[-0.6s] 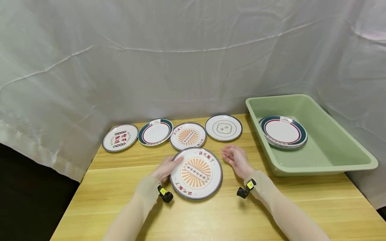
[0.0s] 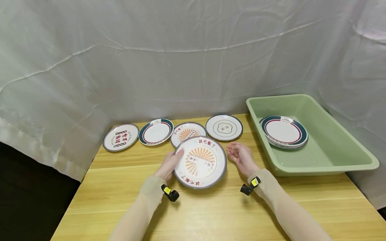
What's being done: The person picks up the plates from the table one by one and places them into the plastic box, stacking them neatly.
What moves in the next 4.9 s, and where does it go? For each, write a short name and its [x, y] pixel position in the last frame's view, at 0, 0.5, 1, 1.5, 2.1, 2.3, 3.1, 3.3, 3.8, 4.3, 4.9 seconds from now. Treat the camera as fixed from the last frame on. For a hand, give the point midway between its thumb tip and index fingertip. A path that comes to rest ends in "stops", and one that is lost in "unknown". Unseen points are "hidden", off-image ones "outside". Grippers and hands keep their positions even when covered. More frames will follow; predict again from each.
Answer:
white plate with orange sunburst: [200, 162] [201, 144] [205, 136] [209, 136] [213, 140] [212, 141] [213, 143] [214, 142] [217, 141] [222, 137] [230, 130]
left hand: [186, 151] [184, 138] [187, 133] [191, 134] [195, 137] [195, 137] [197, 139] [197, 139] [194, 137] [197, 134] [203, 132]
right hand: [233, 145] [232, 142] [233, 136] [233, 128] [228, 133] [228, 136] [230, 139] [231, 139] [234, 139] [240, 136] [248, 130]

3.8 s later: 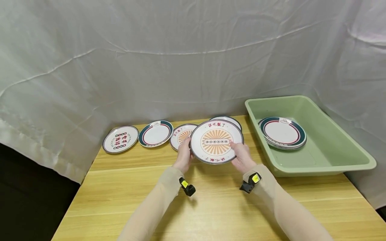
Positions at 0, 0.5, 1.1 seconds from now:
white plate with orange sunburst: [217, 142] [221, 138] [229, 131]
left hand: [194, 138] [196, 135] [203, 133]
right hand: [233, 140] [239, 137] [247, 131]

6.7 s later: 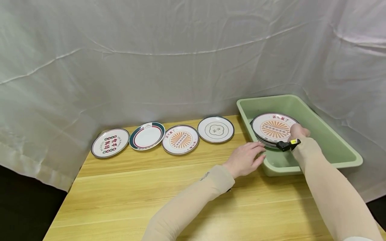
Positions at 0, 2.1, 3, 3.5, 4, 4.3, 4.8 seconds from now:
left hand: [266, 152] [246, 144] [175, 134] [163, 140] [162, 141] [168, 143] [170, 148]
right hand: [301, 130] [297, 120] [239, 108] [220, 125] [215, 135] [212, 138] [212, 139]

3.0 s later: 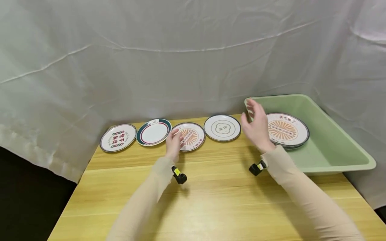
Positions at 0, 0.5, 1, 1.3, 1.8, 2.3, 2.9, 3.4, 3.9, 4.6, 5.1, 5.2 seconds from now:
white plate with orange sunburst: [188, 137] [188, 137] [188, 137] [188, 137] [187, 138] [189, 143] [192, 150] [192, 152] [192, 152] [193, 151] [189, 155] [189, 157]
left hand: [181, 131] [170, 137] [168, 138] [174, 140] [176, 145] [176, 149] [176, 149] [179, 148] [181, 150] [180, 147] [179, 151] [179, 151]
right hand: [246, 107] [227, 124] [221, 133] [218, 136] [218, 138] [218, 138] [220, 141] [220, 143] stops

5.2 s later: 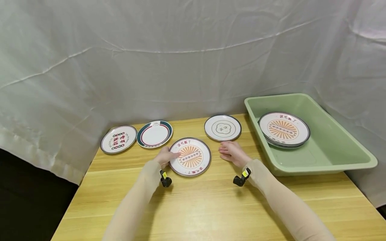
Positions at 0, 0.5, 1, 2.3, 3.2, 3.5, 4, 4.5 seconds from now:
white plate with orange sunburst: [190, 157] [189, 159] [191, 154] [208, 142] [213, 144] [212, 144] [214, 144] [216, 141]
left hand: [179, 152] [179, 152] [179, 146] [196, 138] [199, 139] [200, 139] [200, 137] [197, 135]
right hand: [222, 145] [221, 146] [221, 145] [228, 131] [227, 136] [227, 137] [229, 137] [232, 136]

